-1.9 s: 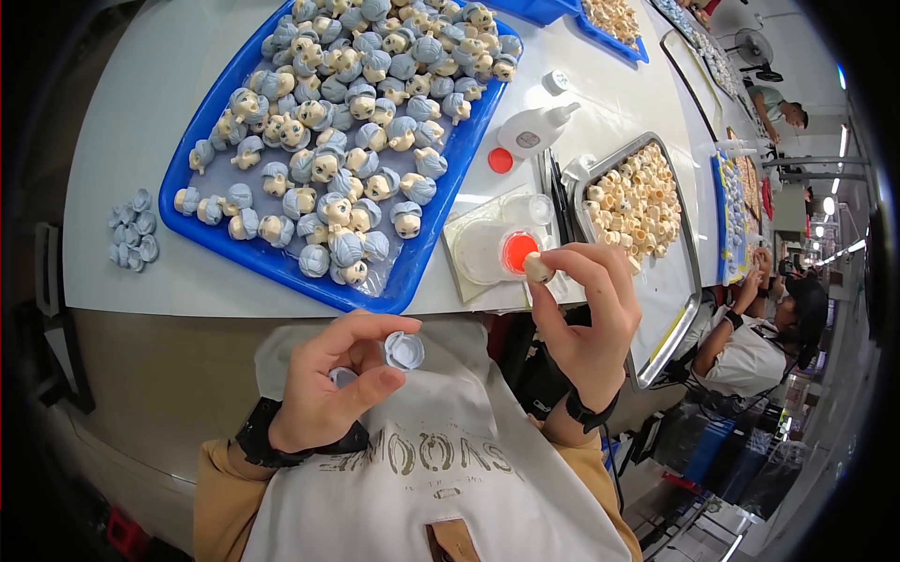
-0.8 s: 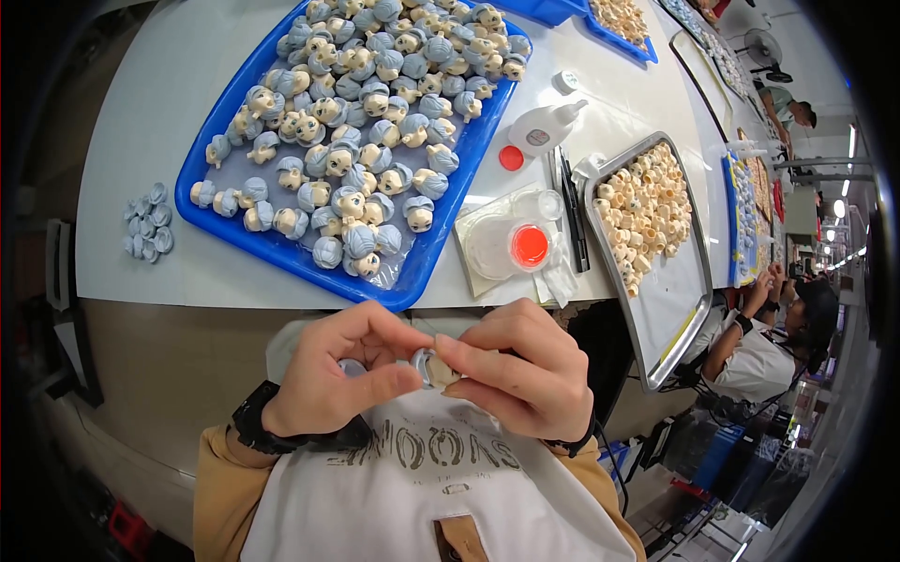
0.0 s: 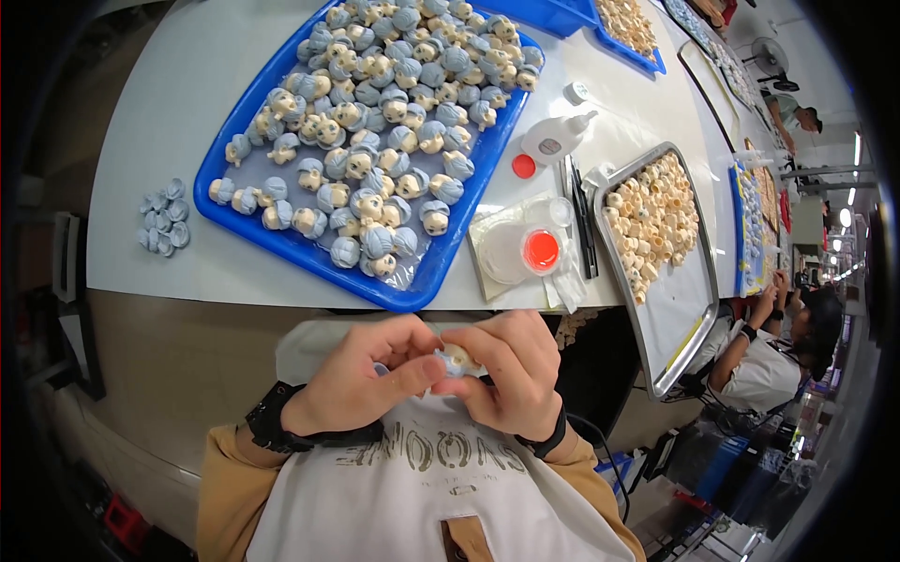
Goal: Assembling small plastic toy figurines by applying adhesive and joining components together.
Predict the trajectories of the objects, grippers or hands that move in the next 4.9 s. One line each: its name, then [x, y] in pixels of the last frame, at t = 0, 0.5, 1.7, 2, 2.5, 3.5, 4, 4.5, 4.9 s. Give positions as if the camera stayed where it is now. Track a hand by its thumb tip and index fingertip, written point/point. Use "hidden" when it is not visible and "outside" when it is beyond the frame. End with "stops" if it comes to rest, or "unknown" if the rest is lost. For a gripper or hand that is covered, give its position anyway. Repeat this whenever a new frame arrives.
cream doll head: [460, 357] [307, 180] hidden hidden hidden hidden hidden hidden hidden
light blue doll hair piece: [446, 365] [285, 192] hidden hidden hidden hidden hidden hidden hidden
light blue doll hair piece: [380, 370] hidden hidden hidden hidden [376, 272] [402, 371] [414, 374] [424, 382]
cream doll head: hidden hidden hidden [473, 371] [474, 352] [419, 245] [439, 378] [447, 383] [453, 395]
left hand: [443, 363]/[438, 354] [295, 205]/[288, 190] [447, 402]/[454, 401] [459, 376]/[474, 380] [461, 366]/[482, 361] [406, 258]/[388, 222] [415, 378]/[425, 353] [427, 388]/[441, 367] [431, 390]/[447, 375]
right hand: [427, 385]/[454, 331] [647, 557]/[605, 516] [658, 304]/[665, 291] [495, 396]/[475, 378] [467, 374]/[470, 352] [335, 421]/[335, 354] [469, 401]/[477, 336] [440, 397]/[453, 354] [460, 407]/[459, 366]

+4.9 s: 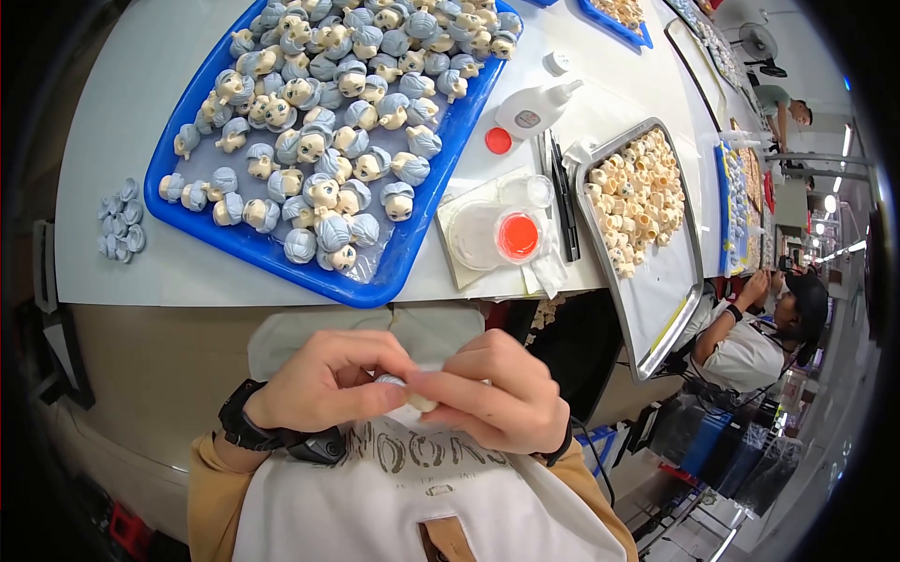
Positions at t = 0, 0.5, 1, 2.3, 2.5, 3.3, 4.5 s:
light blue doll hair piece: [391, 384] [386, 357] [382, 368] [399, 348] [411, 348] [391, 347] [393, 335]
cream doll head: [422, 399] [546, 246] [539, 243] [514, 341] [442, 369] [410, 352] [405, 318]
left hand: [400, 393]/[416, 374] [386, 382]/[390, 339] [378, 395]/[405, 348] [384, 374]/[396, 314] [397, 377]/[404, 314] [375, 348]/[397, 315] [361, 311]/[385, 319]
right hand: [431, 410]/[426, 369] [538, 259]/[558, 228] [532, 257]/[548, 229] [483, 357]/[525, 307] [427, 395]/[453, 344] [389, 385]/[410, 312] [367, 354]/[400, 292]

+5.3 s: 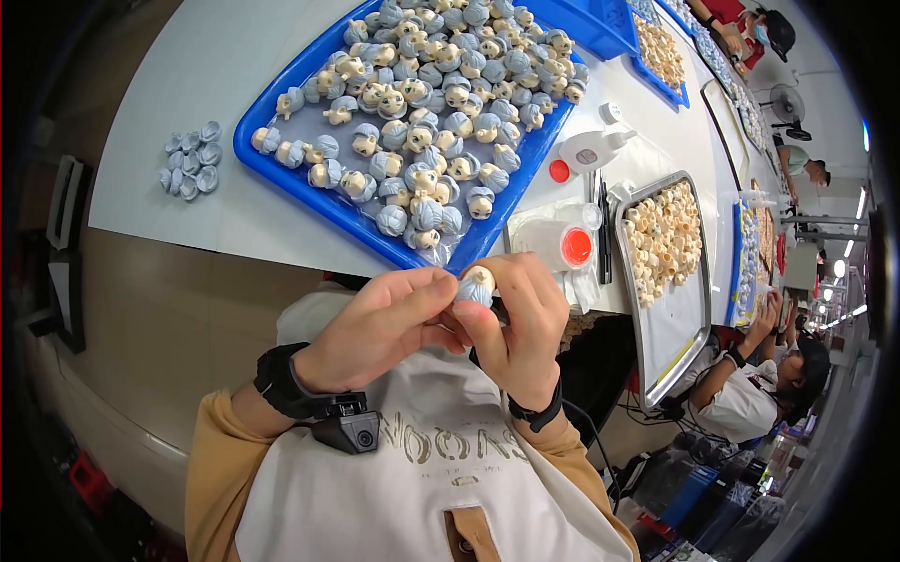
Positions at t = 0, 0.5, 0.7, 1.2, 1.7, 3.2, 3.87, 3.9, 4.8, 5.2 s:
light blue doll hair piece: [472, 295] [448, 308] [460, 334] [380, 153] hidden hidden hidden hidden hidden hidden
cream doll head: [478, 280] [468, 308] [476, 329] [400, 160] hidden hidden hidden hidden hidden hidden
light blue doll hair piece: hidden hidden hidden hidden hidden [391, 305] [466, 380] [469, 379] [469, 328] [448, 319]
cream doll head: hidden hidden hidden hidden hidden hidden [540, 367] [533, 365] [623, 321] [594, 264]
light blue doll hair piece: hidden hidden hidden hidden hidden hidden [435, 369] [437, 368] [435, 324] [414, 310]
left hand: [438, 271]/[474, 299] [438, 308]/[471, 299] [449, 322]/[464, 301] [404, 178]/[407, 132] [166, 189]/[144, 125] [408, 330]/[402, 315] [461, 389]/[479, 369] [466, 392]/[485, 369] [465, 335]/[494, 323] [442, 309]/[463, 305]
right hand: [441, 303]/[473, 276] [430, 340]/[461, 273] [440, 346]/[463, 294] [481, 397]/[524, 322] [564, 369]/[561, 343] [646, 311]/[662, 296] [540, 381]/[561, 364] [527, 380]/[553, 362] [587, 331]/[632, 301] [585, 276]/[611, 252]

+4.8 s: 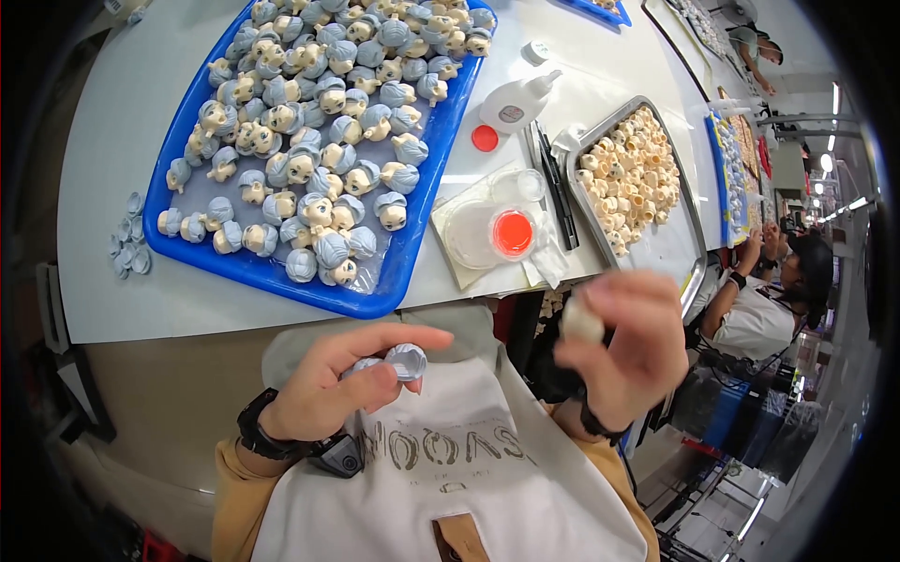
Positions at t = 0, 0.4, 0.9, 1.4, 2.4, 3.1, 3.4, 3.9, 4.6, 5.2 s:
light blue doll hair piece: [406, 361] [381, 359] [357, 351] [401, 341] [425, 383] hidden hidden hidden hidden hidden
cream doll head: [581, 322] [538, 250] [529, 240] [509, 348] [445, 377] hidden hidden hidden hidden hidden
light blue doll hair piece: [368, 367] [342, 360] [330, 333] [364, 345] hidden hidden [309, 415] [434, 352] [406, 359] [420, 364]
cream doll head: hidden hidden hidden hidden hidden hidden hidden [559, 390] [424, 364] [549, 252]
light blue doll hair piece: hidden hidden hidden hidden hidden hidden hidden [390, 368] [371, 368] [372, 374]
left hand: [399, 375]/[438, 344] [365, 356]/[398, 333] [335, 342]/[364, 319] [382, 350]/[424, 321] [397, 346]/[425, 392] [219, 104]/[213, 97] [309, 422]/[331, 389] [426, 375]/[455, 341] [412, 362]/[437, 354] [420, 374]/[439, 355]
right hand: [540, 339]/[586, 298] [532, 264]/[556, 232] [521, 259]/[547, 232] [474, 363]/[522, 327] [401, 403]/[443, 347] [515, 383]/[544, 312] [677, 249]/[680, 233] [558, 375]/[576, 355] [436, 376]/[426, 348] [556, 266]/[566, 231]

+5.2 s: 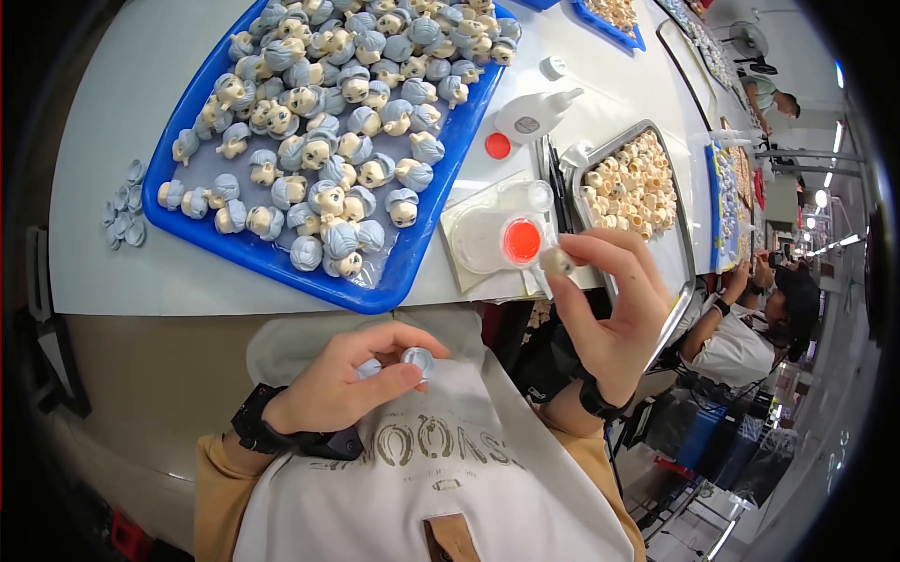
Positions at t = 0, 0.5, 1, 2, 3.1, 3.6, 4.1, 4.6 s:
light blue doll hair piece: [418, 362] [388, 331] [394, 343] [396, 379] hidden hidden hidden hidden
cream doll head: [557, 261] [539, 248] [458, 363] [414, 374] hidden hidden hidden hidden
light blue doll hair piece: [368, 370] [336, 348] [332, 350] [332, 357] [376, 376] [390, 357] [417, 356] [390, 374]
cream doll head: hidden hidden hidden hidden hidden [420, 385] [456, 348] hidden
left hand: [418, 372]/[436, 354] [383, 352]/[403, 317] [392, 366]/[402, 298] [390, 376]/[374, 370] [373, 392]/[403, 367] [399, 391]/[429, 343] [409, 375]/[437, 321] [384, 396]/[407, 353]
right hand: [561, 275]/[576, 242] [542, 261]/[551, 235] [453, 380]/[478, 348] [382, 397]/[391, 334] [668, 255]/[678, 250] [427, 404]/[423, 365] [454, 359]/[460, 333] [450, 334]/[453, 322]

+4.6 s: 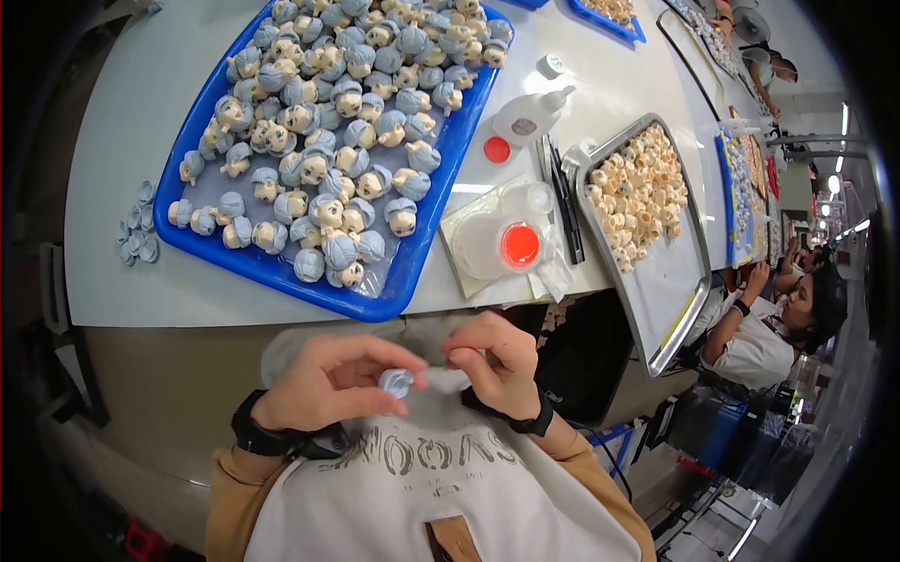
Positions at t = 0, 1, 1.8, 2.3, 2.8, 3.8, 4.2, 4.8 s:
light blue doll hair piece: [397, 382] [391, 401] [407, 389] [422, 395] [429, 375] [419, 353] [422, 369] [424, 391]
cream doll head: hidden hidden [419, 367] [442, 376] [559, 308] [548, 282] [439, 376] [432, 378]
left hand: [390, 403]/[414, 361] [379, 420]/[407, 390] [398, 353]/[423, 360] [414, 379]/[434, 373] [417, 381]/[439, 350] [403, 374]/[418, 324] [407, 386]/[425, 340] [412, 386]/[430, 319]
right hand: [460, 341]/[462, 329] [684, 249]/[692, 242] [426, 400]/[429, 371] [448, 383]/[449, 364] [538, 327]/[557, 289] [533, 307]/[557, 280] [453, 390]/[452, 364] [412, 402]/[423, 355]

